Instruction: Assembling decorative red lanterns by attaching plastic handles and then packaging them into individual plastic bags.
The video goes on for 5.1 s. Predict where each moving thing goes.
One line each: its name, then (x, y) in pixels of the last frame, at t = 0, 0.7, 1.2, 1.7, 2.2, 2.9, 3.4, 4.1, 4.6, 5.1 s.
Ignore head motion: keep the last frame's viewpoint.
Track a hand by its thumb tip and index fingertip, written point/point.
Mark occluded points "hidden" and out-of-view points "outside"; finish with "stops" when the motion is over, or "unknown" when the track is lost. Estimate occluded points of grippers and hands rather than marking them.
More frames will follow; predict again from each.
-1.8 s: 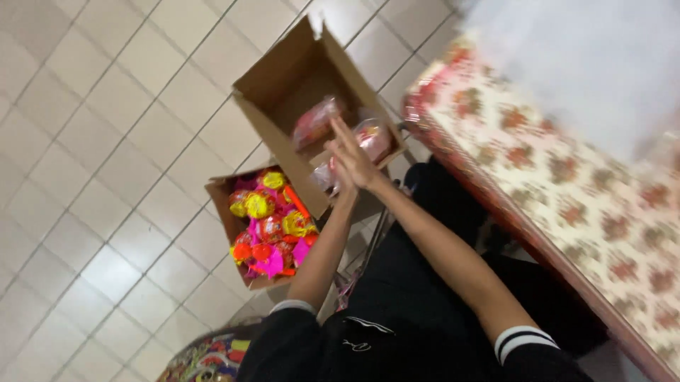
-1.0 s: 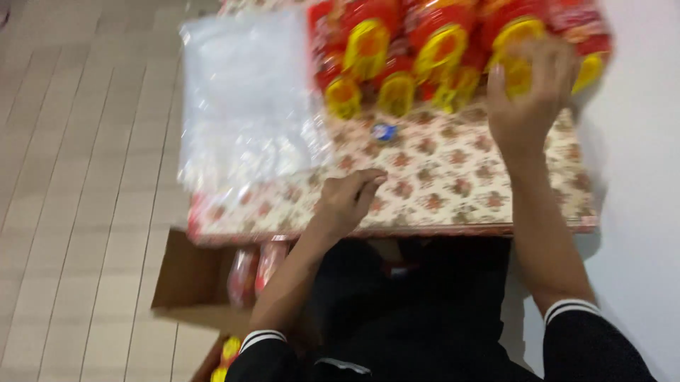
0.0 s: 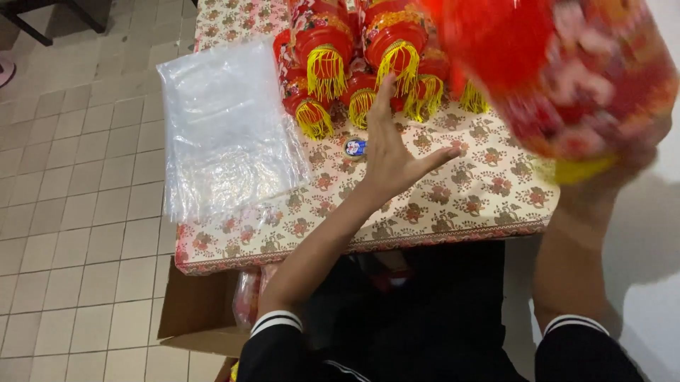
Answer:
red floral lantern with yellow tassel: (558, 74) (490, 140) (493, 116) stops
orange plastic handle tube: hidden (338, 196) (371, 195) (377, 203) (366, 201) (373, 205) (374, 205) (357, 158) (340, 150) (337, 146)
orange plastic handle cap: hidden (351, 193) (388, 192) (388, 202) (388, 199) (388, 203) (387, 203) (377, 186) (370, 173) (364, 172)
left hand: (457, 152)/(393, 80) (339, 203)/(337, 186) (379, 204)/(370, 182) (370, 204)/(373, 198) (374, 204)/(369, 190) (380, 210)/(371, 194) (380, 213)/(371, 199) (359, 168)/(352, 161) (353, 160)/(354, 140) (350, 152)/(348, 134)
right hand: (599, 105)/(639, 22) (549, 116)/(531, 114) (471, 168)/(460, 152) (388, 206)/(388, 192) (387, 206)/(389, 191) (386, 206)/(392, 196) (389, 203)/(394, 199) (365, 154)/(378, 161) (372, 184)/(386, 168) (365, 152)/(366, 148)

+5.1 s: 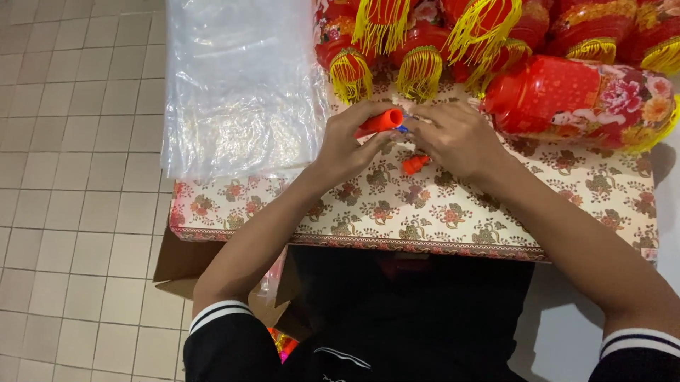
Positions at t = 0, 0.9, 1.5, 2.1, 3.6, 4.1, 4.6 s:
orange plastic handle tube: (380, 122) (392, 135) (386, 124) (390, 131) (395, 146) (399, 142) (392, 140)
orange plastic handle cap: (415, 163) (415, 163) (415, 163) (415, 163) (422, 142) (424, 140) (428, 138)
blue and white battery: hidden hidden (413, 111) (411, 127) hidden hidden hidden
left hand: (396, 133)/(398, 109) (408, 145)/(414, 121) (396, 129)/(403, 114) (405, 141)/(411, 113) (400, 158)/(414, 129) (400, 153)/(409, 131) (399, 150)/(402, 131)
right hand: (412, 134)/(413, 127) (416, 148)/(408, 127) (422, 122)/(428, 110) (418, 139)/(417, 124) (427, 153)/(425, 139) (429, 149)/(428, 139) (432, 145)/(431, 131)

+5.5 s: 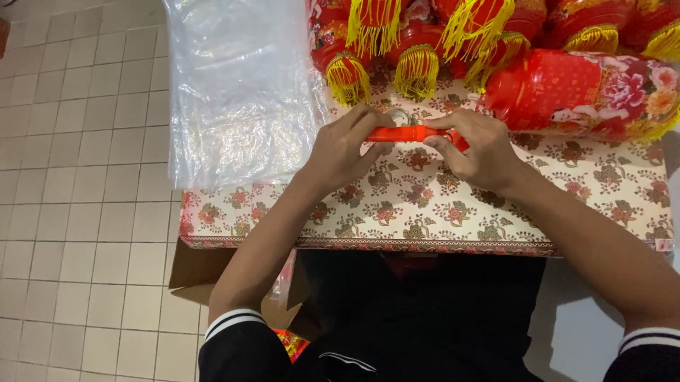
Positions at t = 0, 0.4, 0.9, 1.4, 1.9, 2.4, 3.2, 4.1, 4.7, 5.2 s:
red floral lantern with yellow tassel: (582, 93) (582, 93) (582, 93) (582, 93) (582, 93) (557, 95) (483, 109) (497, 122) (510, 110) (564, 96)
orange plastic handle tube: (391, 134) (388, 134) (389, 137) (398, 137) (395, 142) (376, 115) (362, 108) (363, 115) (362, 107) (385, 146)
orange plastic handle cap: (426, 133) (425, 132) (425, 133) (423, 133) (423, 137) (402, 98) (377, 87) (374, 96) (373, 92) (413, 143)
left hand: (392, 144)/(393, 125) (396, 147)/(389, 126) (396, 150)/(391, 128) (396, 143)/(396, 128) (400, 152)/(399, 131) (379, 125)/(385, 95) (361, 121)/(375, 109) (355, 120)/(380, 128) (358, 120)/(379, 105) (392, 154)/(393, 140)
right hand: (428, 139)/(429, 126) (430, 139)/(431, 126) (427, 138)/(429, 125) (424, 142)/(429, 132) (425, 142)/(431, 135) (524, 139)/(563, 45) (514, 138)/(511, 58) (578, 92)/(495, 86) (552, 133)/(523, 80) (540, 145)/(550, 57)

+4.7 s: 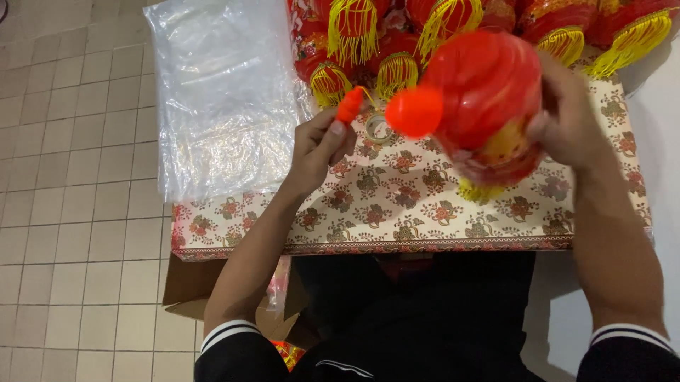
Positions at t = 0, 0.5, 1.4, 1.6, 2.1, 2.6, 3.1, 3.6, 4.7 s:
red floral lantern with yellow tassel: (486, 108) (538, 93) (541, 84) stops
orange plastic handle tube: (346, 111) (372, 149) (389, 162) (393, 159) (389, 158) (389, 154) (389, 156) (388, 155) (386, 141)
orange plastic handle cap: (356, 97) (399, 145) (408, 161) (408, 158) (407, 157) (409, 155) (407, 156) (406, 154) (418, 138)
left hand: (343, 124)/(362, 110) (379, 156)/(379, 143) (392, 172)/(393, 159) (390, 158)/(392, 154) (390, 163)/(393, 149) (391, 164)/(391, 146) (391, 165)/(385, 153) (391, 163)/(389, 149) (383, 139)/(391, 133)
right hand: (526, 128)/(498, 80) (520, 141)/(523, 57) (407, 170)/(413, 151) (409, 166)/(413, 149) (404, 166)/(412, 152) (409, 157)/(421, 150) (406, 158)/(419, 153) (410, 155)/(421, 152) (409, 143)/(409, 126)

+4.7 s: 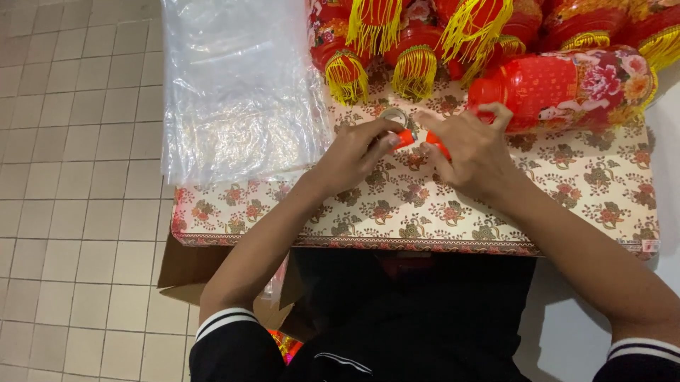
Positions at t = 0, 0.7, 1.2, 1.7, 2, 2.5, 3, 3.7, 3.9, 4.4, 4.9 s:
orange plastic handle tube: (399, 139) (373, 113) (364, 123) (358, 98) (361, 102) (373, 111) (377, 113) (398, 133) (399, 136) (394, 135) (395, 133)
orange plastic handle cap: (432, 138) (425, 137) (427, 136) (430, 136) (420, 141) hidden hidden (418, 134) (418, 137) (420, 136) (422, 133)
left hand: (397, 137)/(406, 131) (377, 114)/(379, 102) (392, 135)/(399, 134) (365, 103)/(364, 90) (367, 106)/(365, 92) (375, 115)/(374, 104) (375, 117)/(376, 107) (391, 135)/(397, 126) (396, 143)/(400, 128) (403, 147)/(401, 117) (400, 143)/(392, 122)
right hand: (423, 142)/(424, 125) (421, 131)/(425, 123) (406, 144)/(408, 128) (408, 134)/(421, 122) (409, 142)/(416, 129) (417, 136)/(416, 134) (416, 131)/(410, 129) (415, 142)/(417, 124) (416, 146)/(419, 130) (412, 147)/(422, 134) (414, 141)/(424, 131)

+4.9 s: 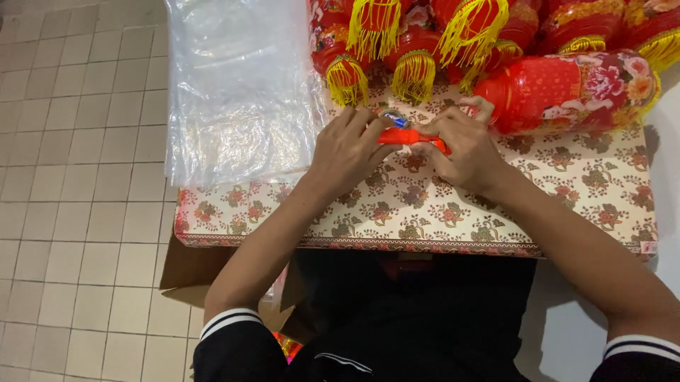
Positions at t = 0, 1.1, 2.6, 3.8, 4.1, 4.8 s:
red floral lantern with yellow tassel: (566, 92) (566, 92) (545, 94) (426, 145) (430, 154) (424, 143)
orange plastic handle tube: (393, 136) (396, 137) (380, 128) (350, 143) (357, 153) (342, 142)
orange plastic handle cap: (420, 136) (418, 136) (400, 123) (335, 122) (345, 137) (325, 122)
left hand: (399, 146)/(390, 125) (394, 147)/(391, 130) (380, 141)/(377, 128) (394, 178)/(373, 140) (399, 195)/(377, 152) (380, 174)/(362, 150)
right hand: (412, 144)/(422, 134) (412, 147)/(423, 136) (476, 136)/(522, 57) (433, 190)/(461, 127) (443, 190)/(468, 157) (430, 166)/(443, 116)

